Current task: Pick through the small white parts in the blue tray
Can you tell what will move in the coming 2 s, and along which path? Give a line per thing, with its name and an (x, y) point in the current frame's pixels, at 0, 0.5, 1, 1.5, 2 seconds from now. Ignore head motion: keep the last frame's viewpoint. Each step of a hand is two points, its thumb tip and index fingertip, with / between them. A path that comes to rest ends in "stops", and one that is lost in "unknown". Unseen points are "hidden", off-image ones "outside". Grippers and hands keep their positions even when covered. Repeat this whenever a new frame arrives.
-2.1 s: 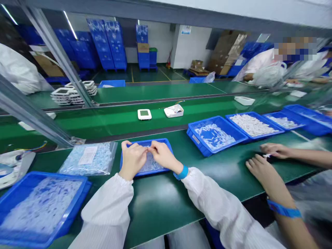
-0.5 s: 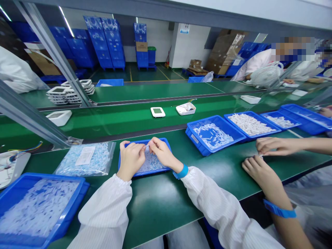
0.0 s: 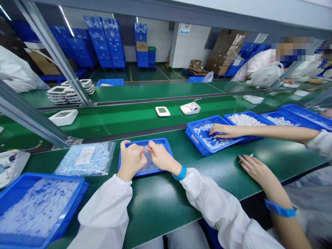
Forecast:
left hand: (141, 150)/(145, 153) (141, 152)/(145, 154) (142, 152)/(147, 155) (143, 147)/(147, 143) (141, 148)/(144, 151)

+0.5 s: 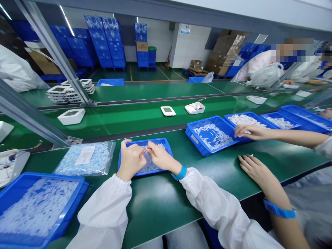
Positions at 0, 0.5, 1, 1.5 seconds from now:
left hand: (141, 152)/(145, 154) (142, 152)/(147, 155) (143, 147)/(147, 143) (141, 148)/(144, 151)

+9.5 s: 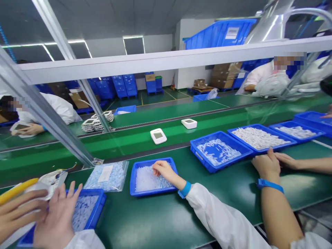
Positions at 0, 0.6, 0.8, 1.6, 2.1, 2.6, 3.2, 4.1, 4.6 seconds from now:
left hand: (51, 203)/(62, 186) (149, 162)/(152, 162) (150, 165)/(152, 164) (150, 165)/(153, 168) (149, 168)/(151, 173) (149, 171)/(153, 175) (150, 167)/(153, 171) (147, 167)/(150, 166) (145, 170)/(150, 165)
right hand: (152, 166)/(154, 170) (153, 163)/(155, 169) (155, 161)/(156, 167) (154, 165)/(155, 171) (154, 168)/(156, 173) (156, 170)/(154, 175) (154, 164)/(156, 171) (208, 144)/(207, 145) (164, 170)/(162, 172)

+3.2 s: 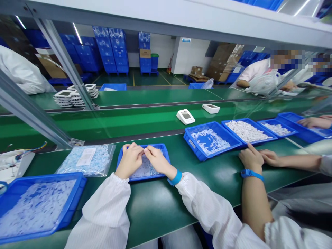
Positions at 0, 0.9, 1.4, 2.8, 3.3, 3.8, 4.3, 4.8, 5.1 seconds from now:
left hand: (141, 152)/(144, 157) (137, 152)/(141, 151) (134, 155)/(140, 151) (141, 148)/(143, 151) (141, 150)/(144, 148) (143, 150)/(144, 153) (143, 151)/(145, 155) (143, 153)/(145, 159) (143, 149)/(146, 150)
right hand: (145, 149)/(147, 157) (205, 132)/(204, 133) (155, 156)/(153, 158) (143, 150)/(142, 150) (144, 150)/(143, 148) (146, 149)/(146, 152) (147, 150)/(146, 153) (148, 153)/(147, 156) (146, 147)/(147, 151)

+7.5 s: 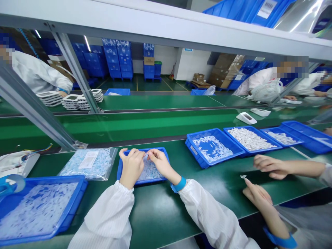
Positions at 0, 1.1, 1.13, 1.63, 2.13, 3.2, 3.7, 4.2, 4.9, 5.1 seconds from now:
small translucent plastic part: (146, 154) (148, 157) (148, 157) (148, 156) (147, 155) (146, 157) (147, 158) (148, 159) (163, 149) hidden
left hand: (141, 156)/(147, 156) (142, 160)/(147, 164) (142, 160)/(148, 164) (143, 157)/(149, 159) (144, 155)/(147, 157) (145, 157)/(145, 157) (146, 162)/(144, 162) (143, 161)/(148, 164) (147, 156)/(151, 151) (146, 159)/(153, 156)
right hand: (148, 152)/(148, 157) (152, 160)/(149, 164) (152, 161)/(149, 164) (149, 156)/(149, 162) unknown

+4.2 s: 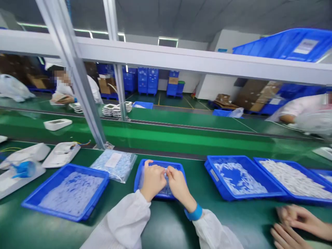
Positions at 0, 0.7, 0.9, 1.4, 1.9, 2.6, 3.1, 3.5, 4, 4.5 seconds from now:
small translucent plastic part: (166, 172) (183, 165) hidden hidden hidden hidden hidden hidden hidden hidden
left hand: (161, 172)/(166, 177) (166, 168)/(170, 165) (165, 171)/(171, 170) (157, 172)/(161, 168) (156, 174)/(158, 175) (159, 166)/(161, 166) (161, 162)/(163, 163) stops
right hand: (168, 170)/(168, 178) (186, 163)/(183, 167) (241, 166)/(238, 164) (192, 165)/(186, 163) (169, 182)/(167, 184) (161, 165)/(162, 167) (164, 161)/(162, 162) (164, 163)/(162, 165) (165, 161)/(163, 163) (166, 162)/(167, 164)

